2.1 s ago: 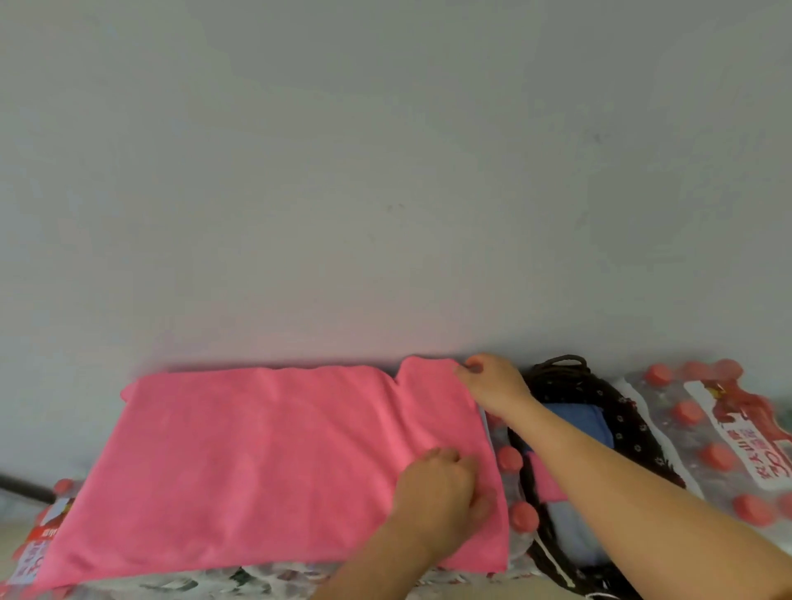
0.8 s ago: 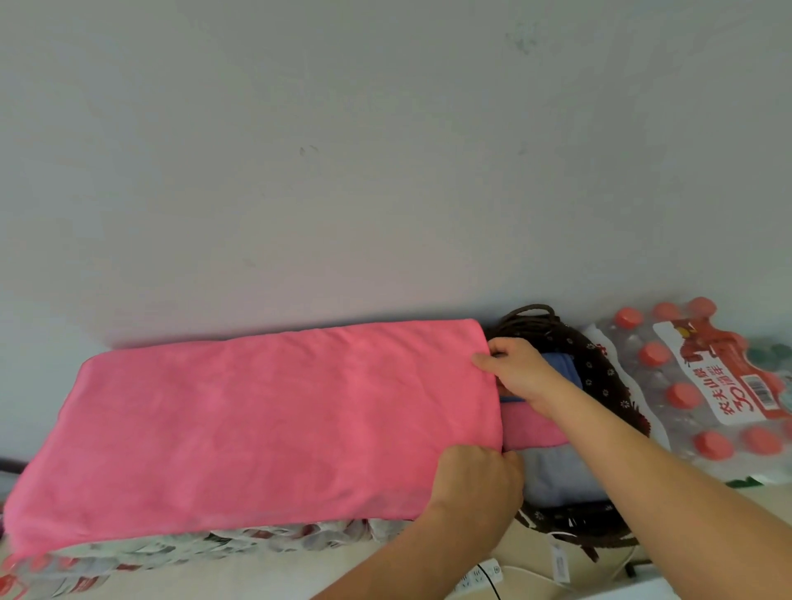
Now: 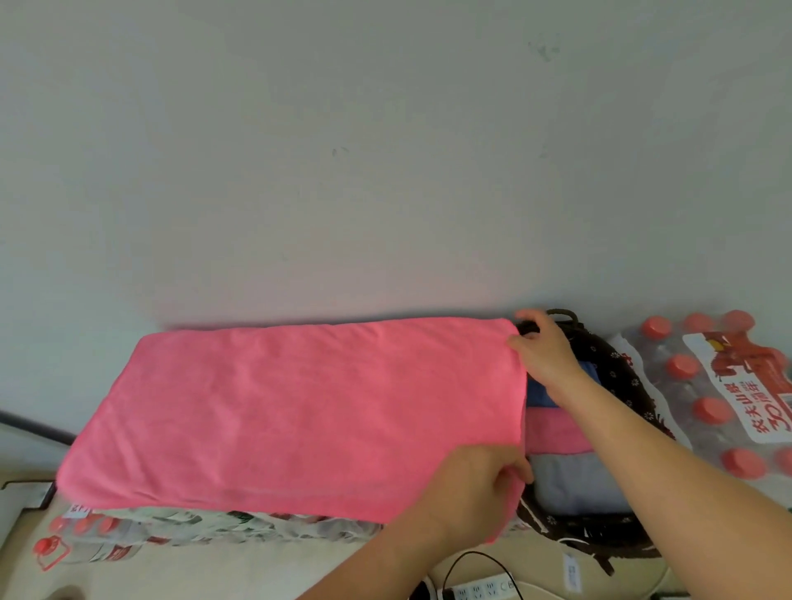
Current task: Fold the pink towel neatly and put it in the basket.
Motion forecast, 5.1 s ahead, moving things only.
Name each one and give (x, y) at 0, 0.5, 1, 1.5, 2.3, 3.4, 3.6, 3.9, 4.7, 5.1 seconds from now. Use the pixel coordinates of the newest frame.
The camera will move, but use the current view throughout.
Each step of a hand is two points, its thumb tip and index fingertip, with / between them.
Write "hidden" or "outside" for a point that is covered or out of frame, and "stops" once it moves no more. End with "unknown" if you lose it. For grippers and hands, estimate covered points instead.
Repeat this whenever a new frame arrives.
pink towel: (309, 421) (276, 416) (256, 414) (191, 428) (192, 424) (154, 392) (152, 394) (158, 395) (171, 378) (177, 381)
left hand: (508, 467)/(531, 474) (388, 436)/(430, 417) (204, 426)/(229, 402) (77, 460)/(85, 427) (64, 457)/(52, 425) (43, 446)/(47, 416) (54, 432)/(47, 404) (57, 412)/(47, 403) (3, 323)/outside outside
right hand: (513, 340)/(508, 315) (463, 306)/(455, 304) (298, 283)/(303, 288) (151, 310)/(165, 312) (155, 327)/(162, 328) (51, 442)/(41, 440) (66, 436)/(57, 436) (70, 442)/(67, 429) (274, 381)/(241, 365) (312, 384)/(302, 374)

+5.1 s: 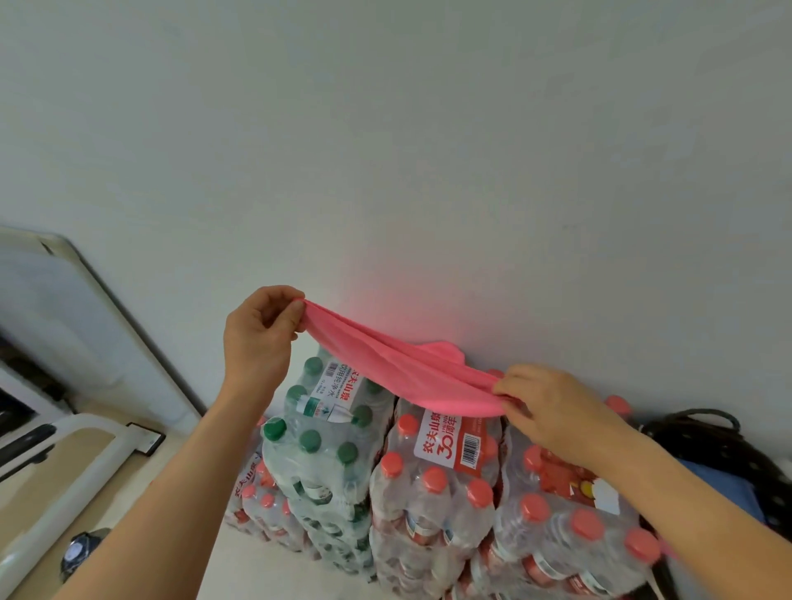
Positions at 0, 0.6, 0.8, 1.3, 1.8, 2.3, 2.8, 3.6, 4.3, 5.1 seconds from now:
pink towel: (406, 371) (488, 397) (513, 452) (486, 444) (427, 438) (391, 417) (406, 417) (416, 423) (420, 395) (450, 442)
left hand: (297, 303)/(304, 296) (282, 251)/(289, 242) (318, 253)/(330, 252) (378, 351)/(403, 347) (308, 420)/(339, 389) (301, 371)/(307, 365) (367, 348)/(375, 334) (390, 330)/(397, 315) (350, 312)/(352, 307) (374, 382)/(370, 383)
right hand: (497, 406)/(489, 396) (678, 309)/(709, 295) (738, 256)/(729, 207) (568, 351)/(564, 349) (430, 327)/(419, 320) (379, 313)/(374, 311) (375, 329)/(373, 323) (398, 335)/(385, 329) (497, 435)/(503, 432) (495, 458)/(512, 391)

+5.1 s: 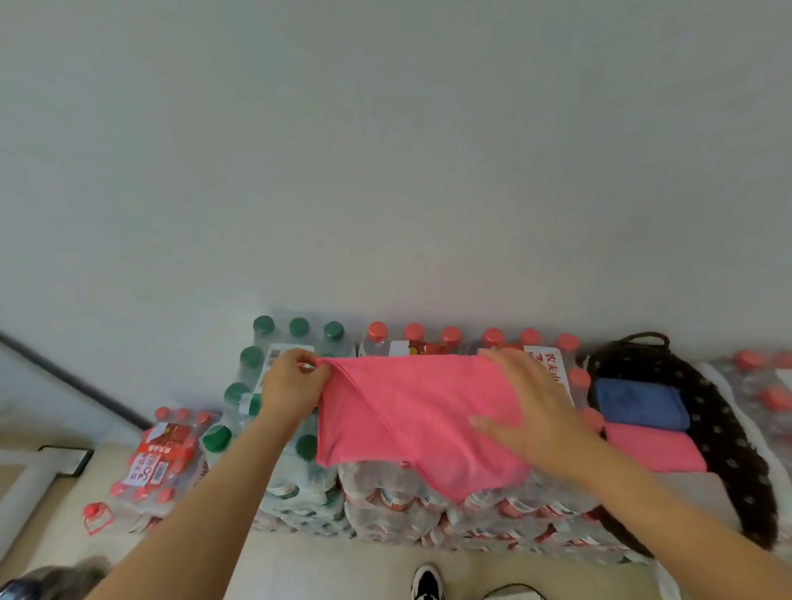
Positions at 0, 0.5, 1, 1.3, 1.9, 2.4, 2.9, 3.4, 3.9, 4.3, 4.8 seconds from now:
pink towel: (418, 414) (420, 410) (418, 402) (416, 404) (417, 403) (389, 402) (349, 389) (339, 385) stops
left hand: (326, 364)/(321, 365) (327, 359)/(323, 361) (325, 360)/(328, 362) (327, 359)/(330, 359) (311, 373)/(313, 357) (295, 377)/(297, 358) (245, 366)/(257, 348) (446, 445)/(434, 439) (441, 478)/(444, 443) (423, 465)/(441, 438) (427, 476)/(429, 467)
right hand: (468, 425)/(476, 351) (504, 497)/(453, 447) (503, 425)/(493, 427) (494, 389)/(507, 375) (522, 366)/(521, 369) (479, 398)/(489, 366) (452, 409)/(444, 385) (440, 387)/(441, 377) (433, 367)/(439, 386) (421, 362)/(424, 347) (428, 363)/(435, 356)

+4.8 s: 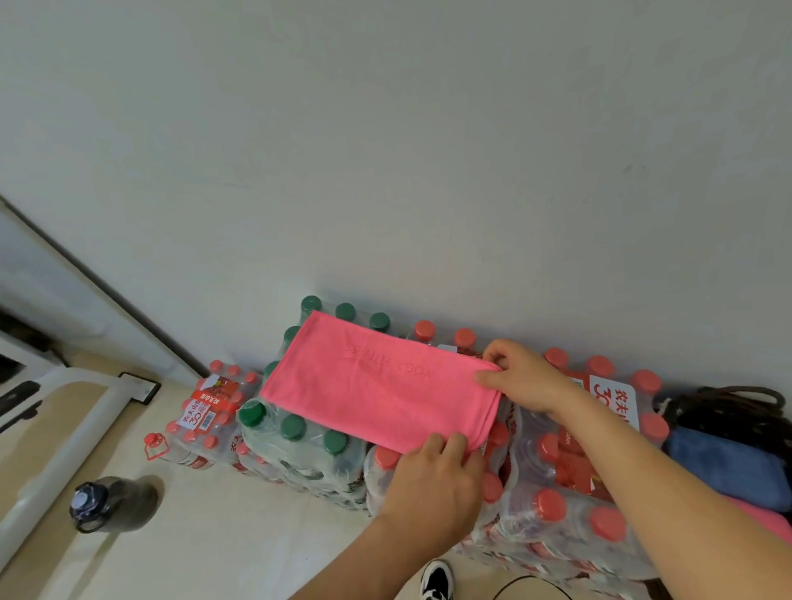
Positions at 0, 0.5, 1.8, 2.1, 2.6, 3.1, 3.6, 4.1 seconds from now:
pink towel: (381, 384) (413, 398) (433, 423) (469, 426) (485, 433) (443, 401) stops
left hand: (455, 502)/(458, 494) (511, 472)/(524, 467) (347, 389)/(357, 346) (427, 418)/(435, 363) (420, 459)/(446, 405) (381, 389)/(359, 341) (405, 409)/(415, 376) (412, 432)/(407, 385)
right hand: (474, 377)/(484, 371) (515, 365)/(508, 371) (372, 323)/(378, 325) (452, 330)/(439, 325) (545, 406)/(517, 398) (495, 399)/(483, 392) (495, 398)/(485, 394) (494, 404)/(499, 413)

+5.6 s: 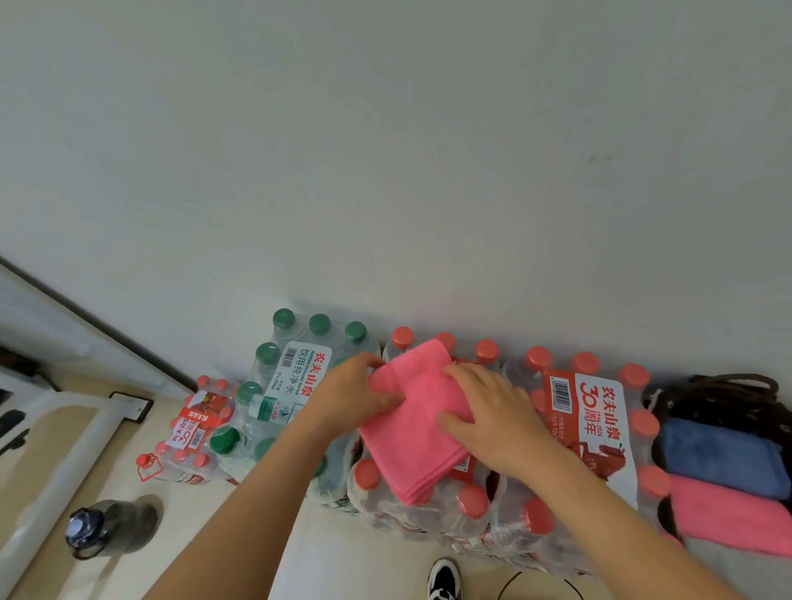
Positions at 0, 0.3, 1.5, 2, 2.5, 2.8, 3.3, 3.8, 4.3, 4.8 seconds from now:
pink towel: (417, 421) (422, 404) (444, 407) (439, 393) (442, 399) (442, 408) (525, 430) outside (760, 481) (750, 479)
left hand: (401, 395)/(383, 359) (408, 375)/(402, 364) (405, 413)/(402, 407) (402, 388)/(387, 373) (404, 392)/(399, 362) (403, 413)/(392, 355) (493, 383)/(494, 383) (755, 526)/outside (708, 456)/(737, 441) (712, 495)/(724, 478)
right hand: (436, 410)/(444, 355) (438, 380)/(422, 319) (468, 436)/(479, 425) (465, 378)/(487, 360) (461, 389)/(476, 381) (467, 413)/(477, 380) (561, 453)/(538, 398) outside (787, 464)/(780, 450) (778, 477)/(782, 454)

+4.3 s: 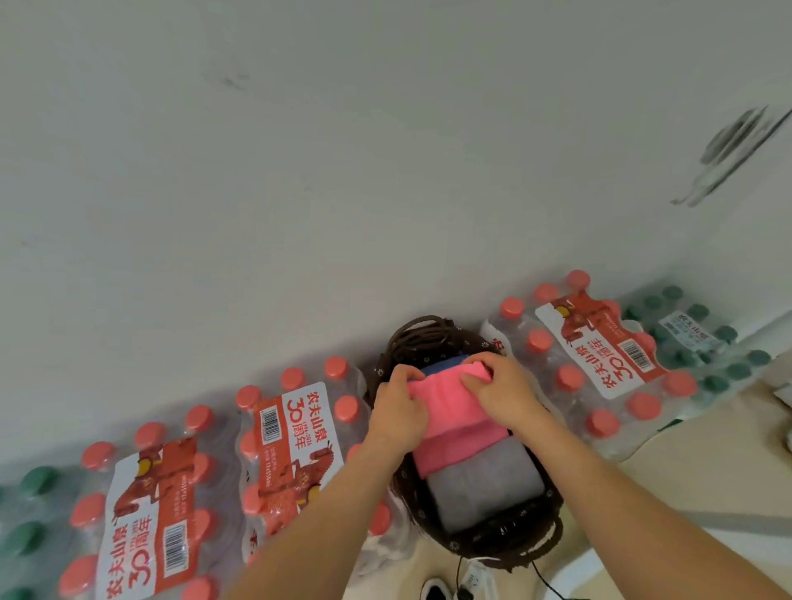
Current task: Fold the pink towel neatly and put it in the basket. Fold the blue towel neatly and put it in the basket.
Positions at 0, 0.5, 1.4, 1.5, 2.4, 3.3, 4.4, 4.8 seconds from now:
left hand: (407, 403)/(425, 377) (433, 428)/(435, 409) (439, 423)/(442, 388) (438, 416)/(443, 378) outside/(123, 598) unknown
right hand: (463, 373)/(459, 364) (468, 385)/(462, 366) (456, 423)/(466, 398) (457, 432)/(465, 397) (145, 546)/(127, 531) unknown

